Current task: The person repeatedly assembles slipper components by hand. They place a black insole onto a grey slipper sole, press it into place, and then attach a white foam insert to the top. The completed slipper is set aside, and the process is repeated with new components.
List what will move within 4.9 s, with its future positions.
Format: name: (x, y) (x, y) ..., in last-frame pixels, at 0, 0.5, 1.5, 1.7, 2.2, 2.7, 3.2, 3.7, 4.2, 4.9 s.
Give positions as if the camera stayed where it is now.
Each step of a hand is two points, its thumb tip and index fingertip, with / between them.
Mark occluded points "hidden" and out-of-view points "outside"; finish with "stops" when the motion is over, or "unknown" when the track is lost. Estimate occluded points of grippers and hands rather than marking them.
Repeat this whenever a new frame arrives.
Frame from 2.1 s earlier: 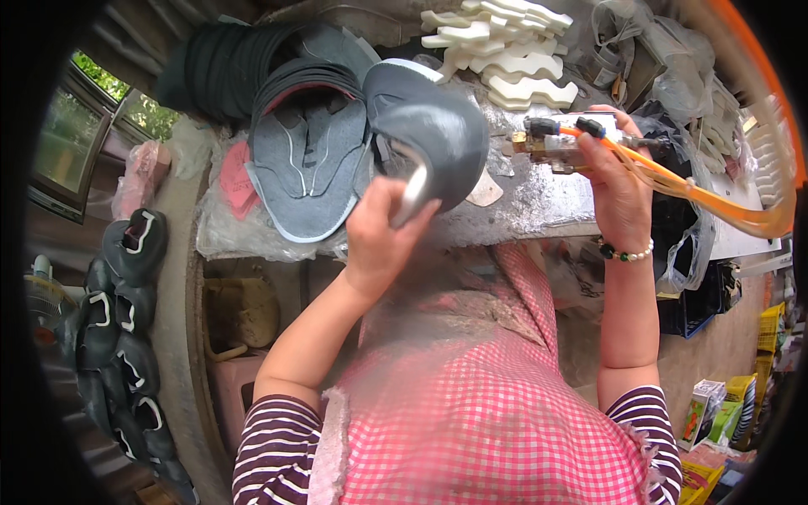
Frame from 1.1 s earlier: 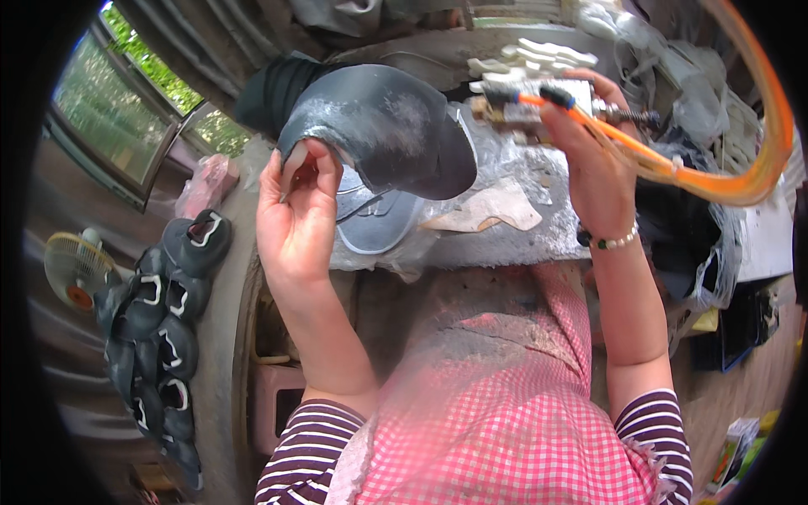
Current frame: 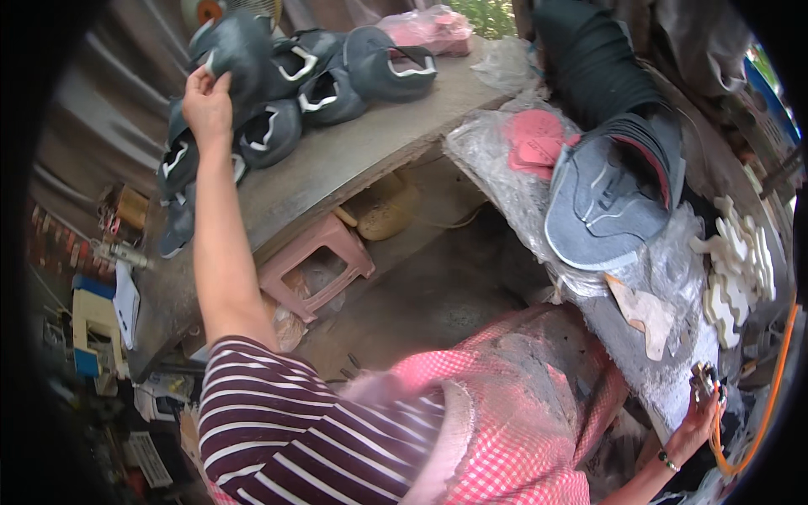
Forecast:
glue spray gun with orange hose: (704, 383) (717, 325) (706, 295) (709, 289) (714, 355) (684, 411) (683, 405) (700, 365) (682, 350) (681, 357)
grey shoe upper: (240, 57) (561, 174) (353, 131) (122, 205) (186, 270) stops
grey shoe upper: (609, 202) (609, 202) (609, 202) (609, 202) (609, 202) (618, 212) (654, 220) (654, 331) stops
left hand: (227, 75)/(213, 63) (547, 169)/(522, 146) (301, 157)/(258, 152) (164, 190)/(147, 189) (208, 189)/(193, 182) (598, 155)/(600, 133) (609, 142)/(611, 128) (639, 277)/(641, 261) (639, 286)/(643, 264) (639, 286)/(640, 271)
right hand: (715, 401)/(721, 384) (724, 342)/(745, 308) (717, 324)/(724, 295) (733, 321)/(731, 293) (726, 382)/(732, 359) (689, 423)/(701, 411) (690, 422)/(698, 408) (704, 372)/(716, 359) (686, 354)/(698, 340) (677, 363)/(693, 352)

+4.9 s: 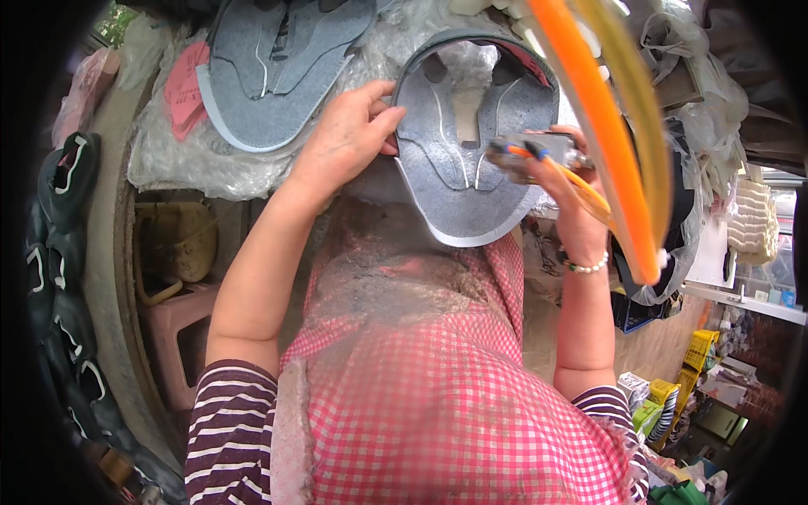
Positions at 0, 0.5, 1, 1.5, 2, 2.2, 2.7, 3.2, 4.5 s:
glue spray gun with orange hose: (535, 154) (594, 150) (577, 123) stops
grey shoe upper: (473, 139) (449, 126) (465, 135) (465, 135) (465, 135) (465, 135) (465, 135) (463, 132) (465, 126)
black fabric lining piece: hidden hidden hidden (651, 150) (663, 137) (753, 156) (505, 230) (468, 179) (481, 172)
left hand: (402, 111)/(395, 90) (343, 92)/(357, 81) (332, 118)/(336, 82) (394, 171)/(411, 155) (406, 207)/(419, 193) (417, 229)/(432, 213) (446, 233)/(449, 200) (424, 164)/(409, 145) (417, 178)/(452, 163)
right hand: (536, 162)/(552, 131) (612, 149)/(614, 139) (628, 194)/(628, 188) (644, 168)/(649, 167) (672, 153)/(675, 160) (730, 168)/(731, 167) (533, 207)/(558, 159) (507, 166)/(503, 154) (515, 154)/(525, 158)

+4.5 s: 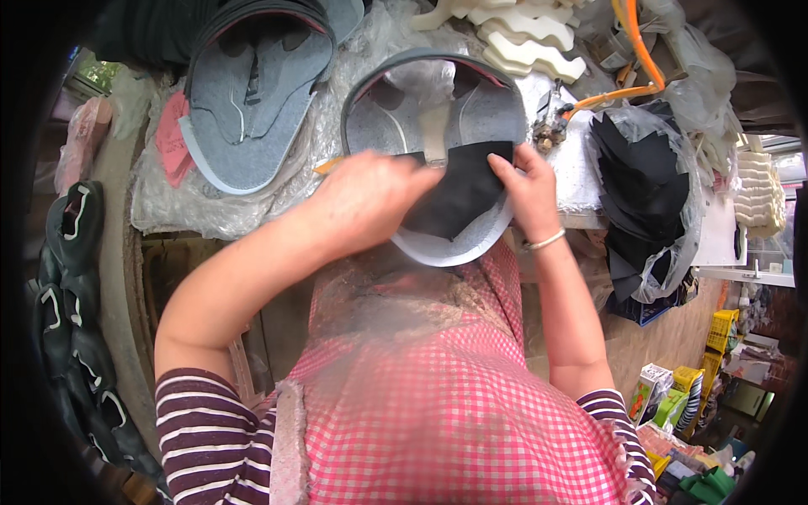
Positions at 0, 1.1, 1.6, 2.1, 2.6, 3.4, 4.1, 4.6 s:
glue spray gun with orange hose: (553, 120) (549, 116) (559, 141) (482, 125) (552, 131) (610, 105) (468, 140) (579, 131)
grey shoe upper: (436, 145) (393, 92) (388, 97) (401, 90) (518, 101) (543, 87) (407, 102) (422, 170)
black fabric lining piece: (457, 189) (364, 61) (353, 85) (380, 78) (534, 82) (577, 63) (380, 83) hidden
left hand: (392, 204)/(425, 184) (328, 123)/(313, 111) (339, 143)/(322, 140) (362, 137)/(353, 114) (494, 86)/(481, 69) (560, 41)/(542, 40) (351, 135)/(344, 144) (319, 161)/(321, 125)
right hand: (492, 166)/(503, 168) (562, 108)/(559, 113) (567, 145)/(580, 116) (487, 132)/(507, 94) (567, 134)/(585, 116) (608, 110)/(626, 93) (485, 148)/(498, 107) (593, 130)/(592, 122)

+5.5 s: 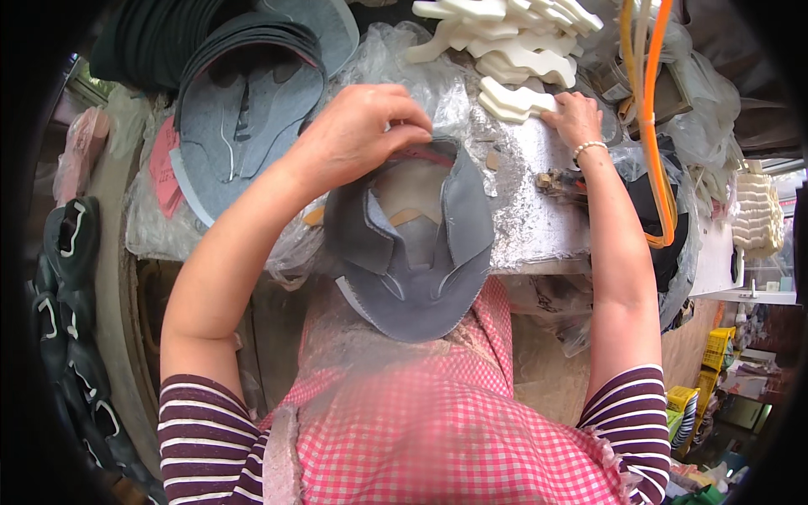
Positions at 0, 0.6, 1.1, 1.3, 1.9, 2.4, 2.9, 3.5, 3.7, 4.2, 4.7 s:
grey shoe upper: (410, 240) (409, 247) (406, 250) (412, 253) (402, 263) (401, 264) (478, 374) (516, 361) (455, 264) (448, 240) (484, 270)
wavy white foam insert: (520, 97) (390, 195) (392, 186) (403, 181) (374, 210) (452, 177) (472, 289) (474, 244) (354, 284) (415, 266) (469, 329)
left hand: (419, 133)/(421, 125) (444, 125)/(430, 137) (448, 135)/(437, 146) (390, 150)/(399, 146) (399, 172)/(396, 166) (431, 166)/(448, 141) (386, 249)/(425, 239) (435, 230)/(442, 214) (393, 170)/(385, 150) (377, 268)/(390, 237) (429, 329)/(466, 276)
right hand: (547, 116)/(558, 101) (457, 183)/(468, 167) (455, 159)/(469, 148) (465, 168)/(456, 152) (447, 193)/(416, 176) (436, 229)/(477, 206) (598, 225)/(544, 212) (527, 206)/(519, 210) (463, 186)/(442, 148) (423, 284)/(457, 240) (495, 320)/(552, 332)

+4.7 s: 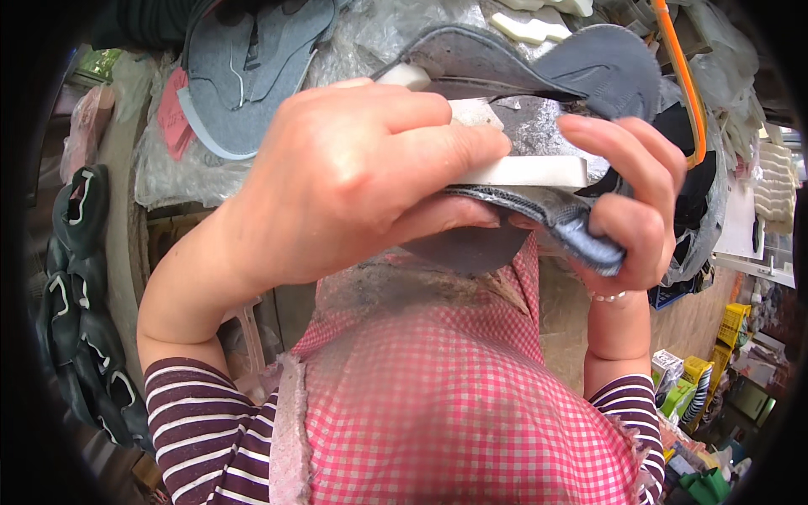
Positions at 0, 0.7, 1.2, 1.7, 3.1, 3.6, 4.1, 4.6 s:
glue spray gun with orange hose: (597, 96) (597, 96) (597, 96) (586, 111) hidden (572, 17) (572, 54) (559, 86)
grey shoe upper: (518, 139) (317, 50) (380, 59) (386, 62) outside (81, 115) (94, 287) (142, 345)
wavy white foam insert: (511, 170) (206, 95) (332, 142) (337, 149) hidden hidden (80, 357) (128, 392)
left hand: (458, 218)/(498, 142) (278, 133)/(245, 100) (364, 179)/(355, 158) (365, 190)/(364, 166) (95, 84)/(135, 40) unknown
right hand: (534, 206)/(602, 209) (619, 130)/(607, 132) (596, 99)/(592, 98) (599, 116)/(609, 84) (678, 53)/(707, 23) (630, 44)/(620, 8) (630, 73)/(608, 43) (605, 101)/(603, 70)

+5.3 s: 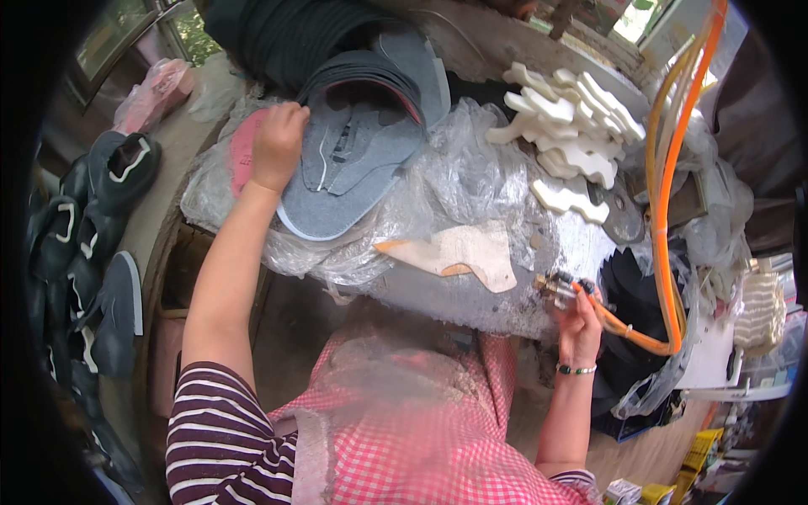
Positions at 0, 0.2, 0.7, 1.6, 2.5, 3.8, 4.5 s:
glue spray gun with orange hose: (568, 290) (570, 287) (590, 273) (577, 256) (602, 279) (584, 239) (584, 239)
grey shoe upper: (351, 158) (345, 162) (483, 268) (483, 270) (462, 255) (483, 252) (483, 252)
black fabric lining piece: hidden hidden hidden hidden hidden (668, 285) (491, 311)
left hand: (306, 122)/(303, 111) (301, 114)/(295, 105) (439, 229)/(424, 217) (437, 230)/(432, 211) (398, 209)/(400, 205) (422, 306)/(438, 287) (456, 306)/(449, 292)
right hand: (580, 296)/(585, 280) (589, 298)/(593, 278) (608, 283)/(624, 259) (585, 258)/(601, 236) (616, 282)/(623, 265) (686, 282)/(686, 283) (525, 301)/(538, 279)

